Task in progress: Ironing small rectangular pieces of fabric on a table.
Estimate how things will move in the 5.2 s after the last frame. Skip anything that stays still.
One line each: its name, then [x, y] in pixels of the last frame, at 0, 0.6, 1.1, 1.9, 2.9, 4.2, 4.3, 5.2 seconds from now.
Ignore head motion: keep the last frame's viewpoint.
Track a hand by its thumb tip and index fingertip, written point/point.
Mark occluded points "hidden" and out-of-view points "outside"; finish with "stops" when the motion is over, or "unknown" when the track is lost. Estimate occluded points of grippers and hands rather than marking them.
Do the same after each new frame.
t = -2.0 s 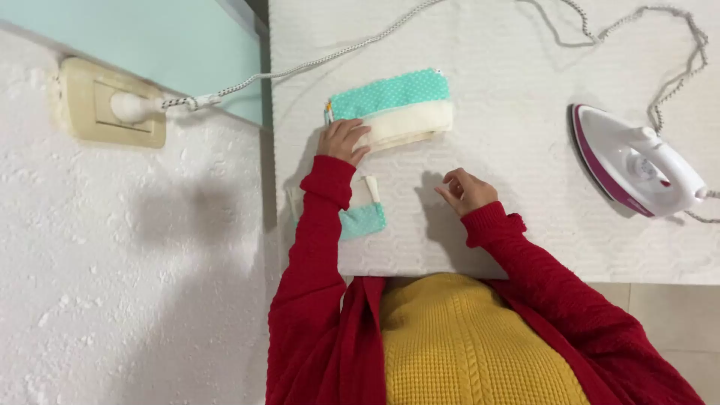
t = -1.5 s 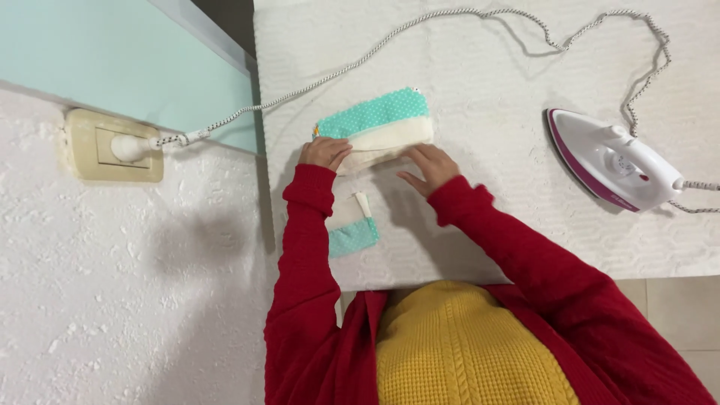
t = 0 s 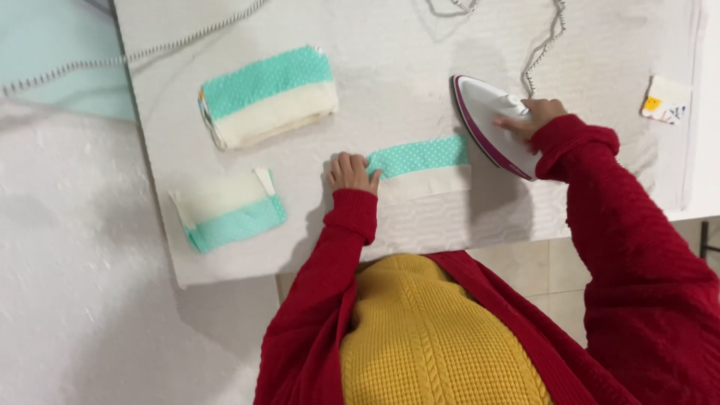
white and magenta iron: [501, 126] [431, 173] [418, 175] [411, 166] [390, 168] [404, 138] [405, 140] [481, 138]
teal dotted and cream fabric piece: [419, 169] [392, 173] [382, 177] [377, 172] [455, 138] [455, 138] [455, 138] [410, 169]
left hand: [379, 175]/[363, 167] [371, 174]/[357, 150] [364, 176]/[351, 160] [356, 174]/[342, 161] [355, 167]/[339, 145] [347, 163]/[338, 152] [343, 164]/[333, 153] [359, 171]/[347, 148]
right hand: [493, 123]/[518, 117] [434, 170]/[451, 170] [421, 170]/[436, 169] [407, 165]/[422, 165] [378, 170]/[400, 169] [382, 141]/[406, 138] [380, 144]/[403, 141] [477, 129]/[503, 120]

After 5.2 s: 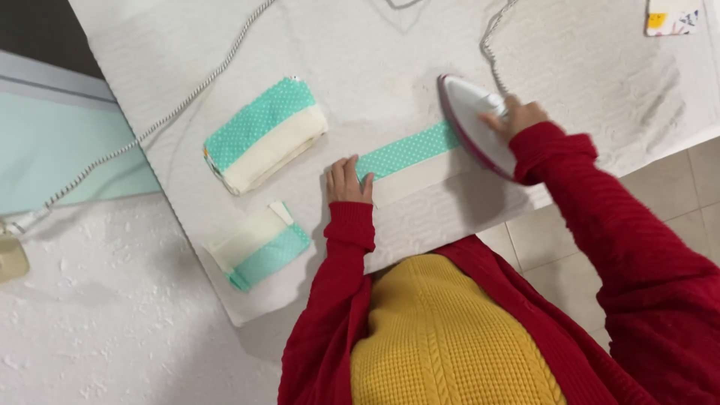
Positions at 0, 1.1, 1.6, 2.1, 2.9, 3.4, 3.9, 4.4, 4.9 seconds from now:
white and magenta iron: [484, 126] [504, 271] stops
teal dotted and cream fabric piece: [414, 164] [405, 188] [421, 198] [421, 198] [421, 198] [421, 198] [398, 227] [412, 262] [421, 279]
left hand: [370, 174]/[355, 154] [350, 170]/[356, 170] [357, 174]/[360, 163] [364, 201]/[367, 194] [305, 266]/[296, 257] [352, 227]/[324, 212] [390, 286]/[392, 284] [397, 270]/[396, 259] [402, 250]/[396, 247]
right hand: [479, 118]/[507, 106] [430, 219]/[429, 216] [407, 272]/[380, 242] [355, 254]/[330, 233] [347, 259]/[335, 241] [423, 249]/[421, 233] [435, 269]/[429, 265] [443, 243]/[438, 238] [415, 241]/[409, 227]

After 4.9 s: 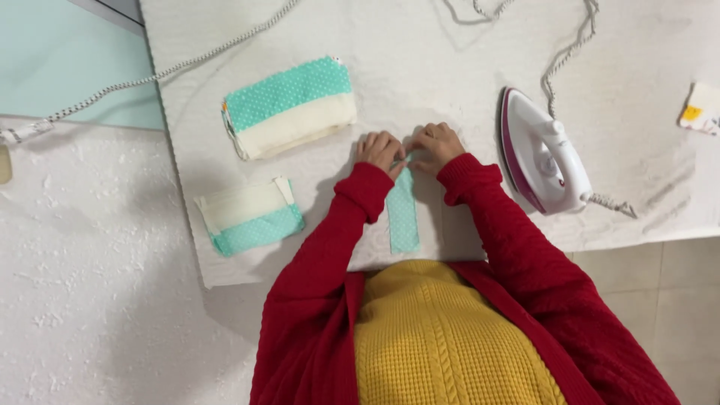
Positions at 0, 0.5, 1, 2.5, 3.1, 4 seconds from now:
teal dotted and cream fabric piece: [415, 200] [414, 203] [412, 192] [406, 207] stops
left hand: [402, 165]/[398, 157] [403, 166]/[397, 145] [431, 227]/[435, 197] [395, 164]/[403, 160] [378, 162]/[413, 157] [377, 162]/[415, 155]
right hand: [416, 159]/[414, 141] [429, 157]/[433, 150] [426, 152]/[432, 146] [429, 159]/[429, 155] [430, 156]/[427, 146] [511, 131]/[523, 116]

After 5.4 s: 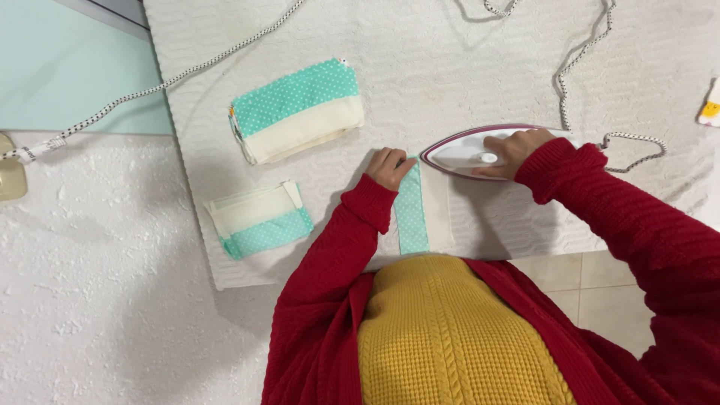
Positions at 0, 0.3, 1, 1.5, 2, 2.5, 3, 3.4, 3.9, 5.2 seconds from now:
white and magenta iron: [493, 153] [490, 153] [488, 149] [481, 142] [461, 129] [471, 136] [503, 138] [469, 141] [453, 138] [474, 181]
teal dotted and cream fabric piece: [423, 205] [427, 207] [437, 209] [452, 200] [452, 200] [452, 200] [432, 195] [452, 207] stops
left hand: [402, 165]/[412, 161] [400, 164]/[407, 158] [402, 167]/[408, 162] [385, 175]/[391, 178] [381, 176]/[382, 185] [379, 179]/[381, 185] [405, 177]/[404, 150] [388, 185]/[380, 169] [374, 186]/[371, 178] [369, 188]/[368, 178]
right hand: [475, 173]/[495, 153] [472, 175]/[496, 154] [472, 172]/[491, 149] [460, 163]/[479, 141] [443, 149]/[461, 127] [449, 153]/[468, 136] [487, 150]/[505, 131] [450, 157]/[466, 134] [435, 153]/[460, 137] [451, 205]/[477, 186]

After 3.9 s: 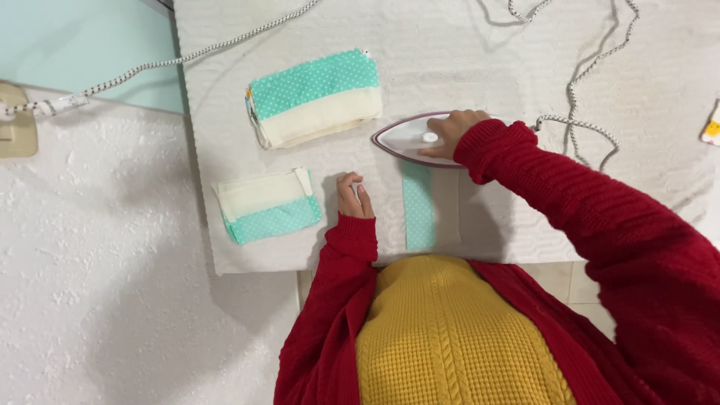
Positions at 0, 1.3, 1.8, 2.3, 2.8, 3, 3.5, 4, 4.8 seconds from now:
white and magenta iron: [436, 139] [455, 183] [442, 153] [491, 154] [567, 128] stops
teal dotted and cream fabric piece: [432, 205] [432, 205] [432, 205] [441, 200] [444, 191] [453, 184] [442, 158] [431, 163] [433, 164]
left hand: [358, 184]/[356, 177] [354, 186]/[353, 176] [352, 190]/[352, 180] [408, 158]/[407, 148] [416, 151]/[414, 147] [422, 146]/[421, 143] [382, 179]/[366, 163] [383, 182]/[381, 177] [410, 128]/[408, 121]
right hand: [419, 154]/[444, 139] [433, 205]/[459, 187] [423, 170]/[442, 151] [470, 159]/[493, 144] [493, 148]/[508, 129] [448, 172]/[461, 142] [459, 147]/[456, 131] [428, 132]/[426, 104] [437, 121]/[434, 109]

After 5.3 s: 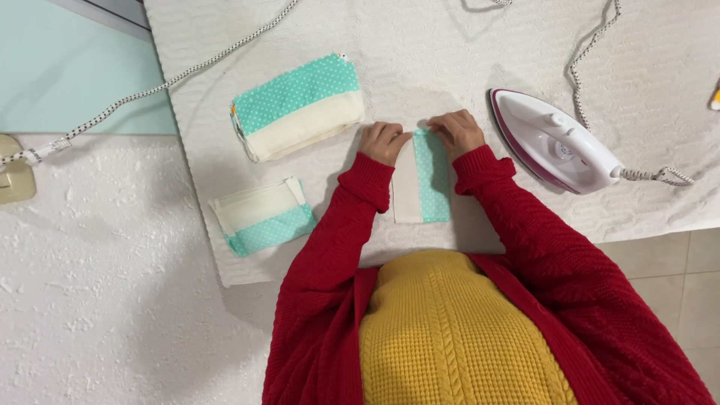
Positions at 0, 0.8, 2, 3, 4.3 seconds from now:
white and magenta iron: [554, 143] [554, 143] [490, 124] [475, 112] [528, 123]
teal dotted and cream fabric piece: [420, 175] [426, 168] [427, 178] [435, 173] [451, 161]
left hand: [401, 142]/[409, 135] [403, 139]/[418, 124] [408, 144]/[418, 135] [392, 140]/[400, 132] [399, 141]/[420, 114]
right hand: [436, 130]/[432, 123] [456, 123]/[451, 121] [477, 148]/[501, 120] [461, 133]/[482, 105] [506, 135]/[540, 123]

